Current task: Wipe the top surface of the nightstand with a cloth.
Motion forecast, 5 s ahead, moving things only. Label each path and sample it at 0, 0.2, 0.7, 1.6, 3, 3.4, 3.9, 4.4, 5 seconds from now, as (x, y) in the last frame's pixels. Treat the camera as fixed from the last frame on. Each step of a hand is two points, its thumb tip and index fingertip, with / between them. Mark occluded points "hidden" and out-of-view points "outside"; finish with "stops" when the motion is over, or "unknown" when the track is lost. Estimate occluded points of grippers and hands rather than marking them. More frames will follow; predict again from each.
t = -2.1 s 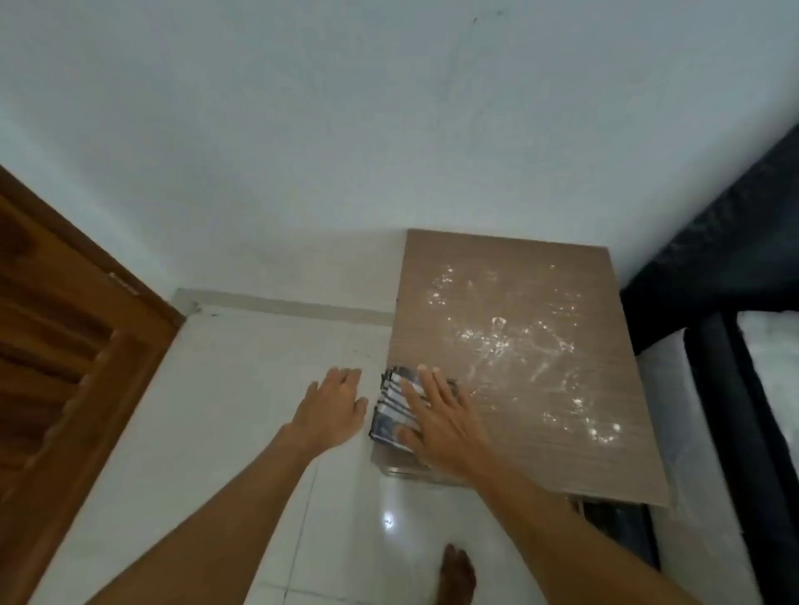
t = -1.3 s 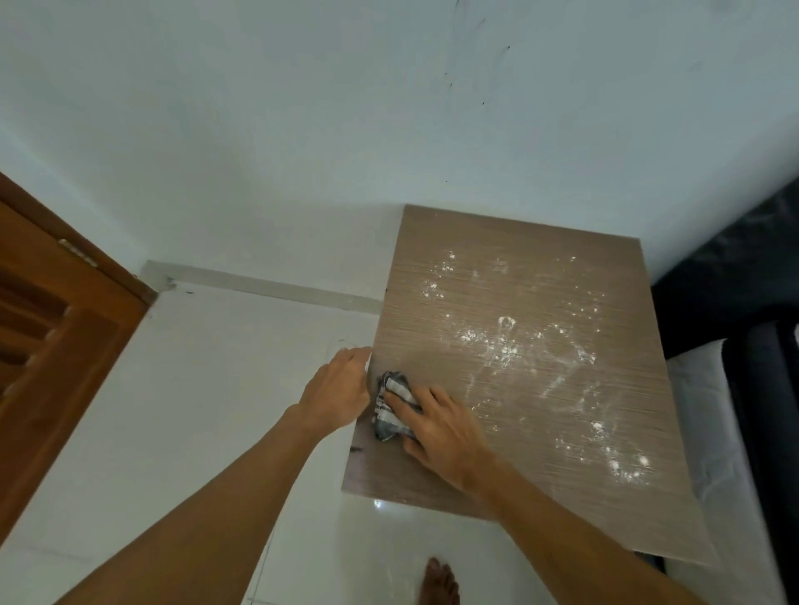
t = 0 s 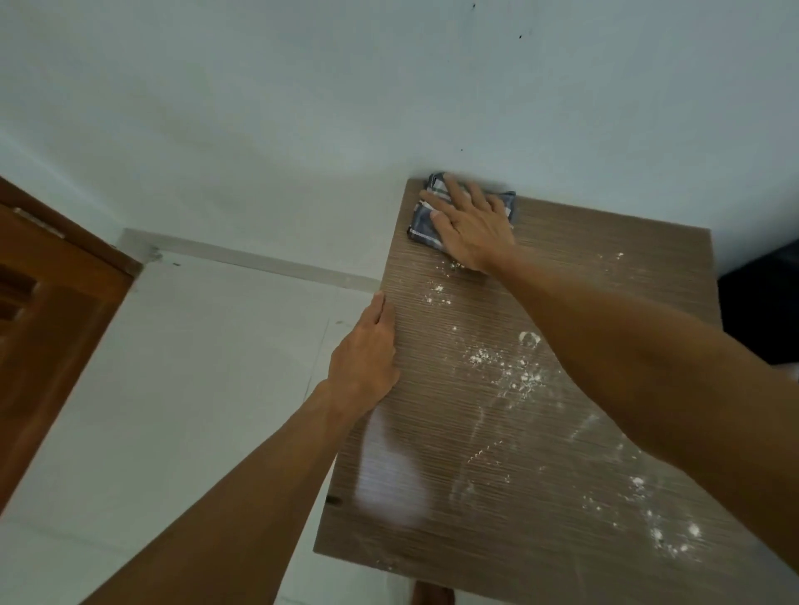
grey and white plaid cloth: (439, 213) (431, 222) (413, 309) (358, 530) (512, 246) (504, 261) (476, 402) (438, 528) outside
left hand: (392, 354)/(390, 290) (391, 354)/(390, 295) (354, 358)/(359, 319) (340, 441)/(364, 427) (446, 370)/(439, 329) (445, 369)/(438, 327) (418, 375)/(416, 335) (410, 440)/(414, 395) (453, 471)/(453, 421)
right hand: (433, 213)/(427, 189) (427, 227)/(427, 196) (395, 326)/(394, 291) (344, 569)/(336, 512) (509, 239)/(503, 207) (489, 284)/(487, 241) (459, 429)/(456, 373) (416, 569)/(422, 497) outside/(465, 603)

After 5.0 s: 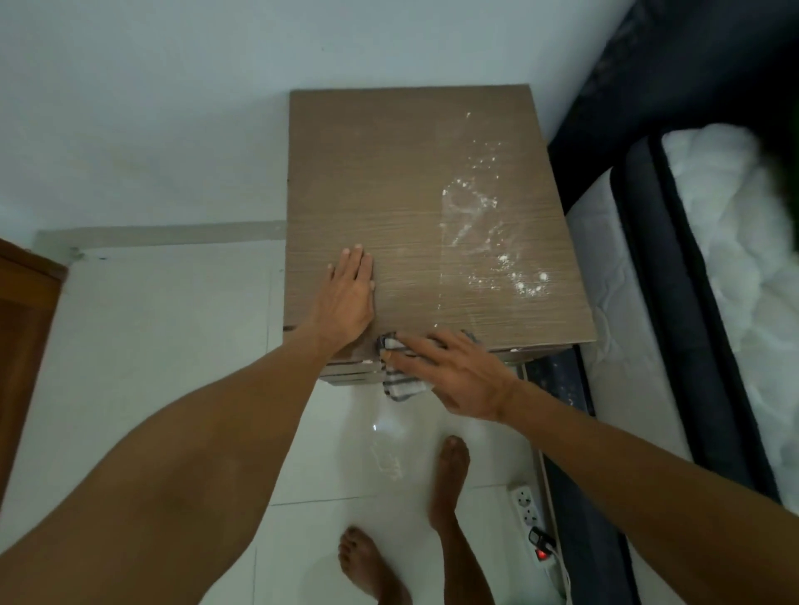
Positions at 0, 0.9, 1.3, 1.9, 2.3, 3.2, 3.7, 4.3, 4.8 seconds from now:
grey and white plaid cloth: (407, 365) (440, 111) (438, 139) (432, 278) (426, 349) (499, 119) (480, 132) (480, 247) (462, 331)
left hand: (371, 280)/(365, 251) (414, 200)/(403, 176) (414, 199)/(403, 177) (399, 236)/(389, 210) (403, 254)/(390, 225) (458, 205)/(444, 180) (455, 206)/(443, 183) (449, 211)/(442, 188) (441, 264)/(436, 234)
right hand: (437, 392)/(394, 349) (444, 119)/(435, 93) (440, 145)/(432, 122) (431, 298)/(419, 267) (463, 367)/(411, 342) (524, 138)/(498, 102) (479, 137)/(474, 111) (476, 270)/(471, 229) (466, 367)/(453, 311)

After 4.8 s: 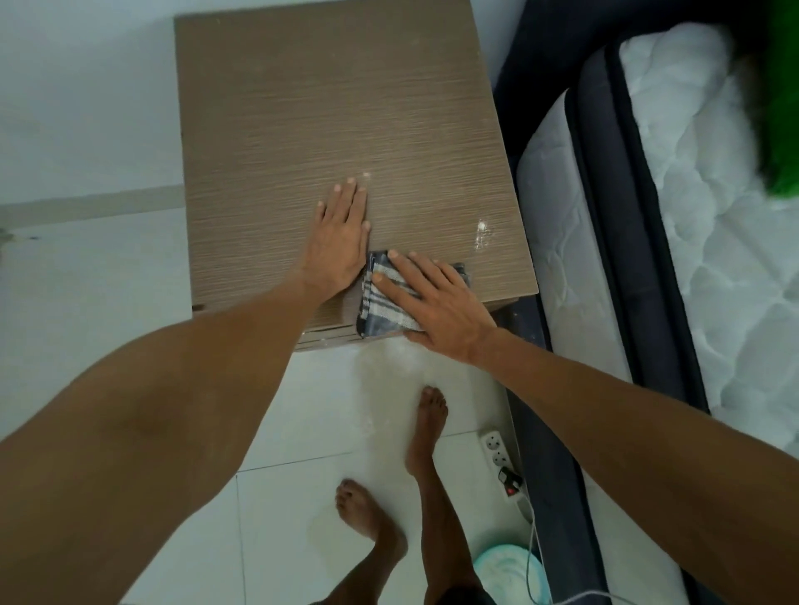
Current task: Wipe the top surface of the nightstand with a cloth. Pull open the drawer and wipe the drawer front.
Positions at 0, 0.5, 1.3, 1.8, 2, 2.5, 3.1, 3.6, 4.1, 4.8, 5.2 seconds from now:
grey and white plaid cloth: (393, 294) (433, 284) (437, 40) (455, 135) (466, 184) (461, 271) (411, 392) (340, 384) (281, 368) (323, 349) (423, 334)
top wooden drawer: (343, 333) (343, 333) (343, 333) (343, 333) (343, 333) (343, 333) (343, 333) (370, 336) (364, 356) (368, 360) (375, 359)
left hand: (364, 221)/(358, 186) (399, 222)/(389, 188) (420, 172)/(402, 141) (419, 170)/(402, 140) (421, 175)/(403, 151) (420, 248)/(409, 212) (345, 372)/(348, 329) (258, 387)/(248, 340) (250, 401)/(248, 351) (286, 405)/(281, 358) (318, 402)/(303, 350)
right hand: (402, 332)/(380, 273) (471, 307)/(422, 268) (442, 66)/(439, 22) (455, 152)/(451, 112) (466, 207)/(460, 168) (471, 303)/(469, 264) (432, 423)/(412, 377) (362, 414)/(345, 373) (312, 397)/(283, 359) (350, 379)/(330, 332) (456, 361)/(434, 314)

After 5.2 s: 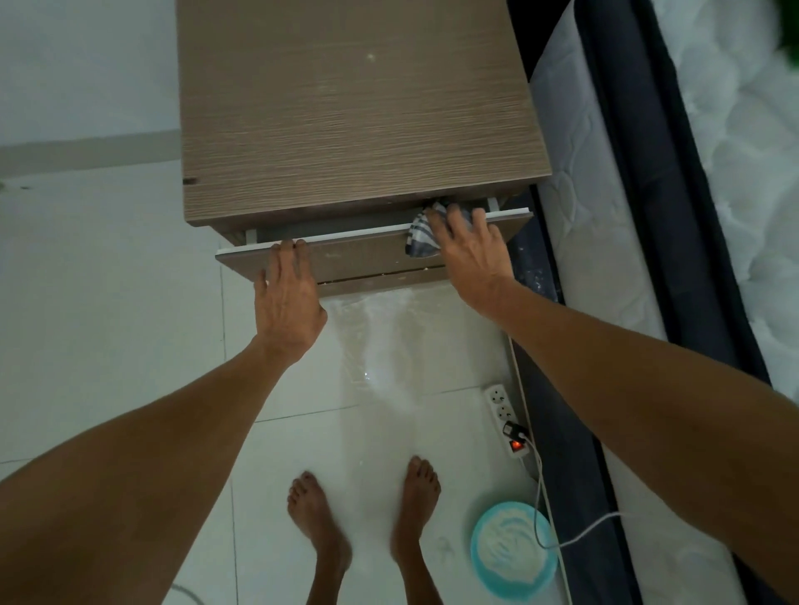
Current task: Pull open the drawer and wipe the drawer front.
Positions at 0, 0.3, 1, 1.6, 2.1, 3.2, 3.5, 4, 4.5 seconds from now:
grey and white plaid cloth: (428, 232) (487, 223) (528, 230) (361, 243) (234, 266) (351, 321) (334, 307) (258, 269) (254, 235)
top wooden drawer: (377, 252) (375, 255) (381, 254) (365, 255) (353, 258) (370, 235) (375, 236) (370, 244) (370, 244)
left hand: (316, 306)/(301, 247) (318, 306)/(301, 246) (300, 303)/(285, 245) (256, 305)/(251, 250) (195, 309)/(196, 252) (218, 240)/(208, 234) (230, 241)/(216, 236) (222, 240)/(219, 233) (212, 233)/(214, 236)
right hand: (462, 263)/(439, 209) (519, 255)/(504, 206) (538, 217)/(557, 219) (371, 217)/(385, 215) (236, 241)/(258, 229) (350, 310)/(352, 291) (344, 311)/(339, 283) (268, 278)/(248, 263) (259, 250)/(231, 242)

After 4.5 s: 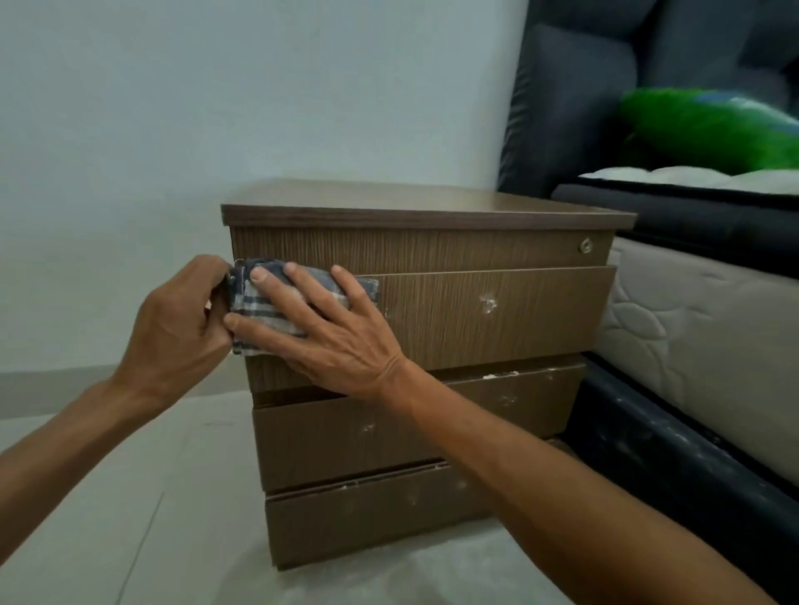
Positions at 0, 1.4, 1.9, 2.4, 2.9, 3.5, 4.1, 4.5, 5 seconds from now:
grey and white plaid cloth: (285, 306) (629, 291) (282, 372) (409, 339) (588, 312) (504, 371) (356, 391) (274, 409) (478, 388)
middle wooden drawer: (431, 424) (431, 424) (431, 424) (431, 424) (431, 424) (431, 424) (454, 438) (447, 439) (449, 444)
left hand: (224, 298)/(231, 288) (272, 303)/(290, 269) (256, 281)/(271, 258) (317, 326)/(314, 271) (334, 326)/(325, 270) (248, 442)/(254, 406) (261, 437)/(261, 416) (227, 442)/(243, 429) (272, 428)/(266, 433)
right hand: (282, 337)/(249, 309) (629, 302)/(652, 295) (280, 393)/(249, 361) (412, 362)/(403, 326) (568, 334)/(608, 292) (507, 388)/(527, 344) (367, 416)/(379, 354) (307, 456)/(286, 397) (486, 422)/(487, 374)

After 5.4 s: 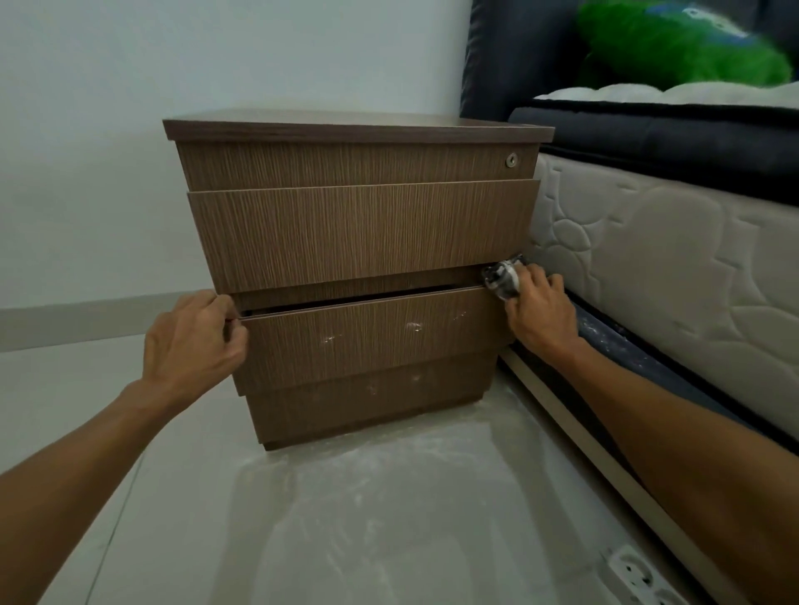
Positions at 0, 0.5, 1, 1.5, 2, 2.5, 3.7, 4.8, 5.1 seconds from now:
grey and white plaid cloth: (504, 278) (506, 304) (332, 303) (280, 327) (447, 301) (504, 315) (421, 346) (467, 391) (389, 389)
left hand: (236, 322)/(229, 328) (231, 316)/(223, 321) (235, 304)/(217, 304) (234, 305)/(221, 306) (236, 308)/(222, 308) (232, 306)/(221, 310) (254, 342)/(228, 342) (247, 400)/(246, 389) (243, 410)/(244, 398)
right hand: (513, 297)/(520, 269) (509, 317)/(518, 296) (345, 331)/(349, 284) (310, 347)/(277, 320) (464, 331)/(457, 286) (508, 329)/(517, 318) (440, 372)/(426, 343) (476, 364)/(454, 364) (381, 377)/(395, 356)

